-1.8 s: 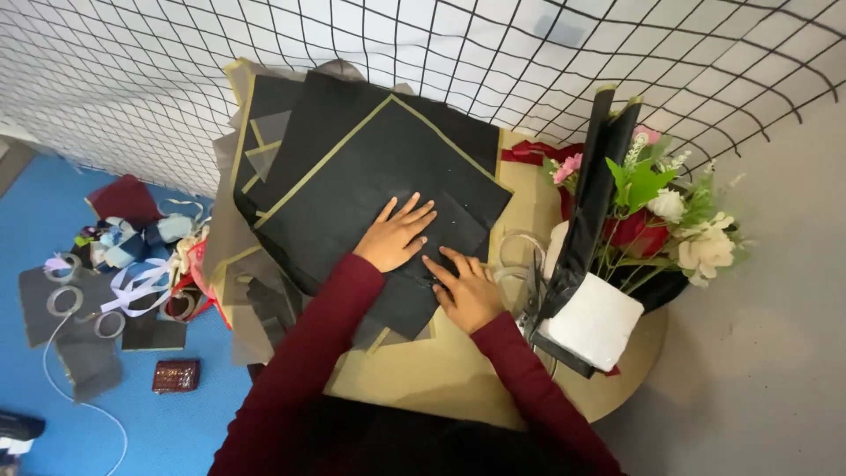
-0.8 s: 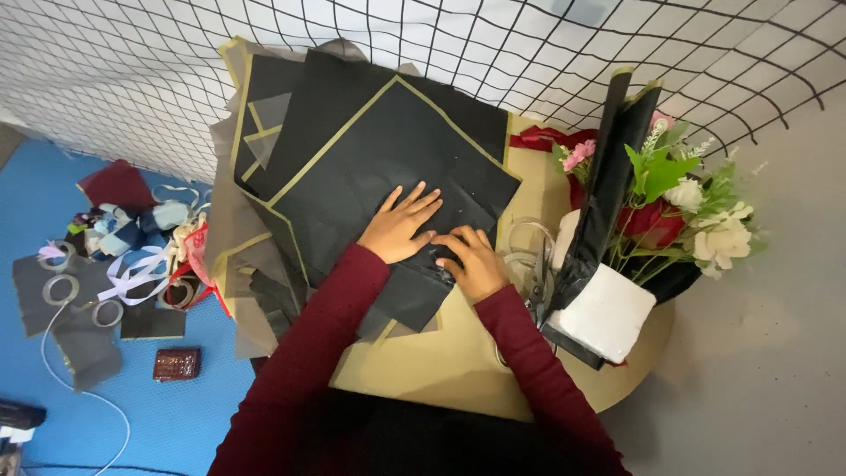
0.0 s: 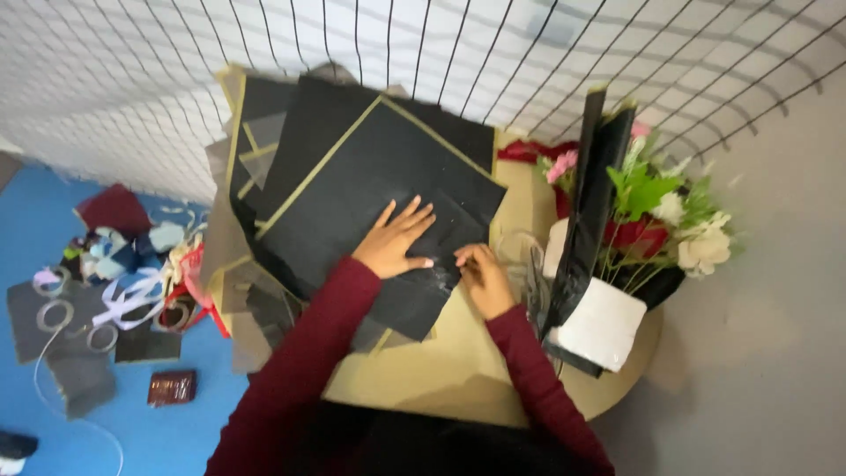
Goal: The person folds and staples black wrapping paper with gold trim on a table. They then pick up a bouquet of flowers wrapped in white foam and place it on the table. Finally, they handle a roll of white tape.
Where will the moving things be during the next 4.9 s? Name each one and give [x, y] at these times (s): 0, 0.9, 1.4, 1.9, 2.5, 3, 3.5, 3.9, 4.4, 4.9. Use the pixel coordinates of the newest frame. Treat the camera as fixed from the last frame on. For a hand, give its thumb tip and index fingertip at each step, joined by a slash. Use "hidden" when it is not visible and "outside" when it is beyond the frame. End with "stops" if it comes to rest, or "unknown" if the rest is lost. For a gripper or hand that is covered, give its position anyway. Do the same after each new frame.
black wrapping sheet with gold trim: [386, 212] [456, 201] [435, 181] [419, 207] [424, 211] [431, 205] [421, 211] [414, 217] [410, 216] [392, 181]
left hand: [430, 264]/[434, 217] [410, 205]/[391, 177] [367, 211]/[326, 172] [405, 198]/[406, 208] [407, 199]/[404, 190] [447, 227]/[444, 230] [448, 218]/[445, 227] [441, 225]/[443, 230] [443, 256]/[444, 238] [334, 163]/[358, 152]
right hand: [463, 269]/[462, 266] [482, 247]/[514, 234] [483, 203]/[480, 192] [485, 217]/[480, 204] [452, 233]/[455, 229] [452, 241]/[457, 238] [455, 241]/[461, 243] [458, 248]/[460, 241] [447, 264]/[453, 261] [478, 213]/[473, 210]

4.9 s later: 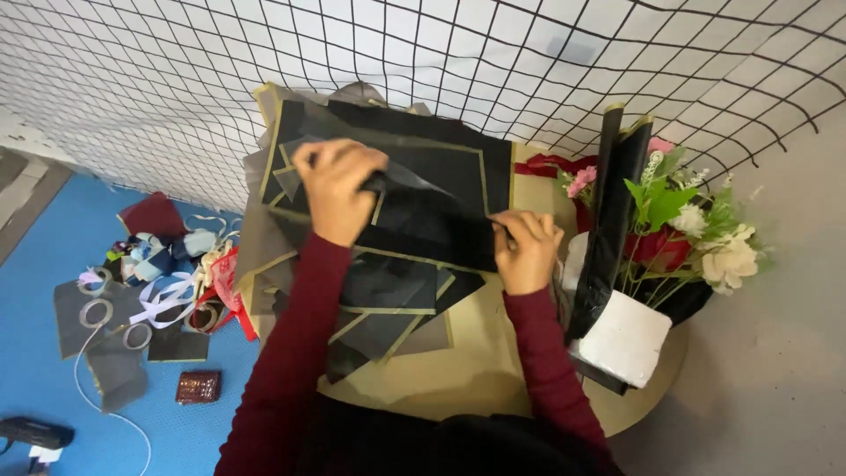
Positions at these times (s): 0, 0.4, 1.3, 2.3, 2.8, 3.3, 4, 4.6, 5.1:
black wrapping sheet with gold trim: [416, 192] [408, 195] [410, 176] [393, 152] [408, 157] [403, 163] [397, 145] [376, 135] [382, 137]
left hand: [362, 174]/[385, 164] [365, 255]/[371, 192] [427, 228]/[423, 213] [349, 173]/[352, 180] [379, 192]/[371, 181] [384, 224]/[393, 178] [392, 186]/[378, 161] [361, 186]/[350, 175] [363, 185]/[352, 169]
right hand: [499, 224]/[494, 221] [472, 231]/[459, 232] [468, 229]/[499, 209] [455, 226]/[458, 224] [446, 233]/[448, 218] [437, 208]/[445, 192] [452, 146]/[446, 136] [435, 204]/[449, 200] [448, 210]/[452, 213]

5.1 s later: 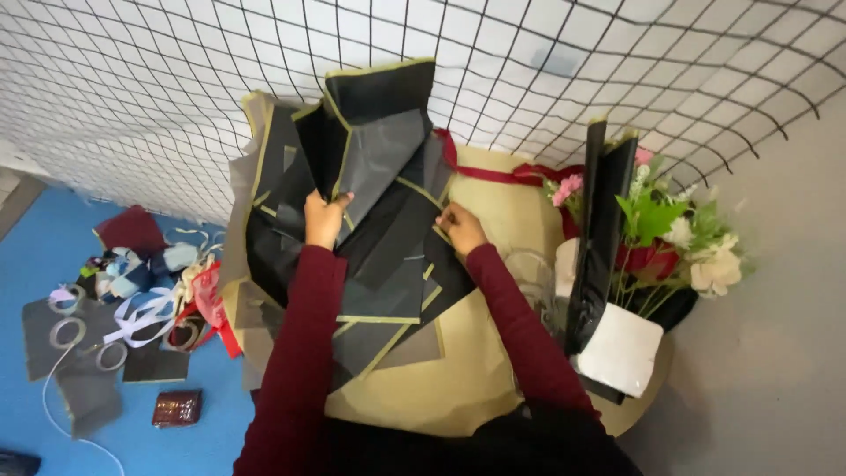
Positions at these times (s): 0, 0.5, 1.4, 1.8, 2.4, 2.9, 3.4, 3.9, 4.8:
black wrapping sheet with gold trim: [370, 143] [382, 141] [345, 95] [415, 140] [363, 143] [381, 151] [375, 177] [366, 160] [388, 171]
large black wrapping sheet with gold trim: [377, 294] [377, 294] [377, 294] [376, 286] [388, 242] [388, 257] [401, 240] [250, 287] [250, 287]
left hand: [351, 190]/[340, 175] [358, 190]/[349, 178] [329, 184]/[319, 165] [374, 221]/[374, 184] [313, 197]/[304, 174] [329, 196]/[333, 172] [405, 260]/[378, 194] [358, 194]/[354, 184] [391, 242]/[381, 204]
right hand: [436, 216]/[441, 218] [422, 224]/[442, 208] [458, 210]/[475, 203] [427, 203]/[427, 190] [465, 217]/[472, 222] [450, 222]/[465, 219] [447, 186]/[443, 172] [423, 253]/[452, 233] [453, 253]/[456, 242]

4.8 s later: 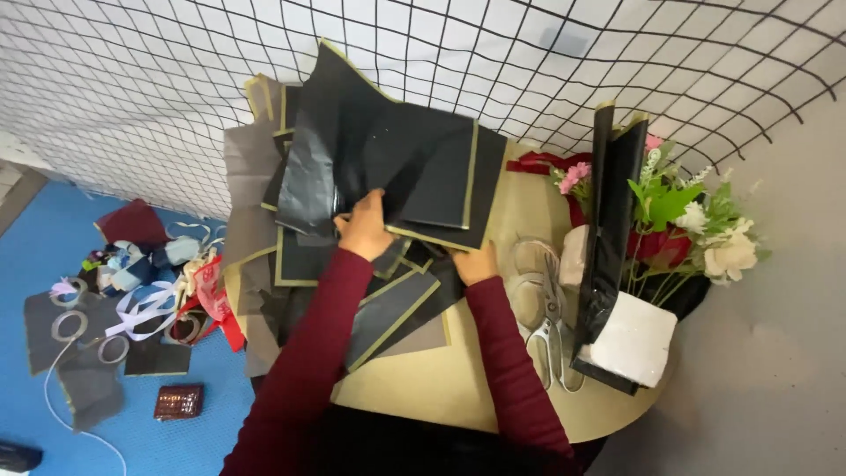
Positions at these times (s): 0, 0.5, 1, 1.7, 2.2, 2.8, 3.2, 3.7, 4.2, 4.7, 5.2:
black wrapping sheet with gold trim: [390, 161] [375, 162] [378, 150] [388, 163] [342, 158] [374, 206] [360, 204] [343, 201] hidden hidden hidden
black wrapping sheet with gold trim: hidden hidden hidden hidden hidden hidden hidden hidden [386, 226] [365, 212] [365, 212]
bunch of black and grey wrapping sheets: [397, 307] [385, 309] [382, 294] [403, 308] [417, 316] [553, 152] [372, 229] [490, 131] [385, 166] [411, 140] [411, 140]
left hand: [393, 234]/[383, 195] [356, 169]/[343, 177] [392, 224]/[369, 185] [404, 234]/[385, 199] [325, 220]/[324, 190] [351, 280]/[372, 236] [391, 321]/[358, 302] [389, 302]/[391, 271] [393, 281]/[393, 259] [443, 273]/[442, 245] [444, 430]/[460, 411]
right hand: [456, 248]/[458, 236] [421, 231]/[449, 221] [447, 207]/[445, 194] [433, 243]/[450, 229] [483, 248]/[516, 228] [556, 190]/[554, 185] [416, 260]/[392, 259] [511, 185]/[523, 191] [452, 217]/[487, 221] [478, 220]/[489, 217] [478, 243]/[484, 237]

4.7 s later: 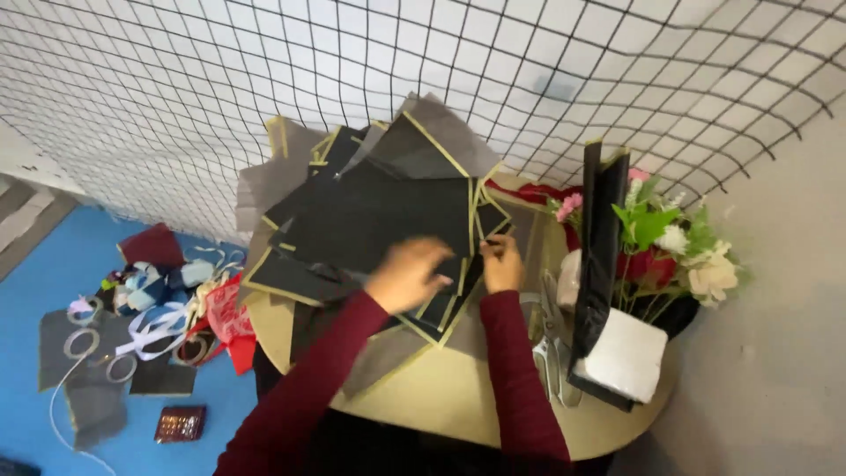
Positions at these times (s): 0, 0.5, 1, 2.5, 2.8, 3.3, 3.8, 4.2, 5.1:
black wrapping sheet with gold trim: [377, 227] [377, 227] [380, 224] [402, 200] [436, 179] [528, 162] [489, 205] [466, 244] [439, 284]
left hand: [449, 283]/[449, 257] [447, 435]/[462, 420] outside [451, 198]/[461, 189] [447, 267]/[449, 246] [440, 232]/[449, 217] [433, 181]/[430, 154] [395, 218]/[399, 208] [382, 219]/[369, 210]
right hand: [482, 240]/[492, 237] [482, 258]/[487, 252] [466, 261]/[465, 251] [478, 219]/[489, 204] [512, 193]/[516, 200] [577, 188]/[570, 181] [539, 229]/[542, 238] [544, 226]/[557, 225] [473, 334]/[443, 294]

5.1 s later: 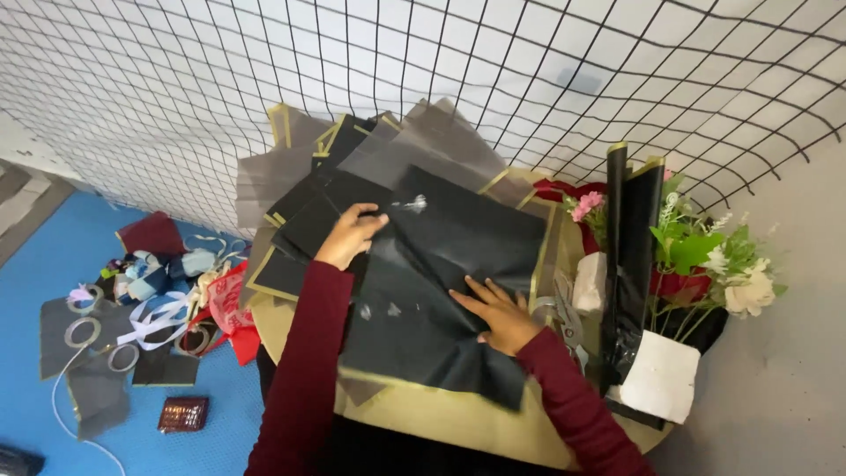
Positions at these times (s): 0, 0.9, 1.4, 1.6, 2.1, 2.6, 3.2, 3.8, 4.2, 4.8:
black wrapping sheet with gold trim: [447, 284] [491, 242] [504, 242] [500, 243] [493, 230] [450, 172] [497, 215] [504, 218] [473, 221] [472, 227]
left hand: [389, 217]/[375, 206] [398, 215]/[398, 212] [422, 214]/[416, 220] [417, 216]/[411, 223] [401, 211]/[404, 219] [372, 190]/[385, 191] [431, 234]/[431, 237] [447, 251]/[451, 244] [447, 252]/[445, 257] [449, 264]/[446, 277]
right hand: [482, 337]/[452, 296] [421, 257]/[421, 219] [434, 236]/[435, 218] [435, 236]/[435, 234] [430, 257]/[428, 259] [473, 273]/[488, 255] [441, 270]/[445, 255] [463, 260]/[465, 260] [475, 261]/[471, 263] [444, 277]/[437, 281]

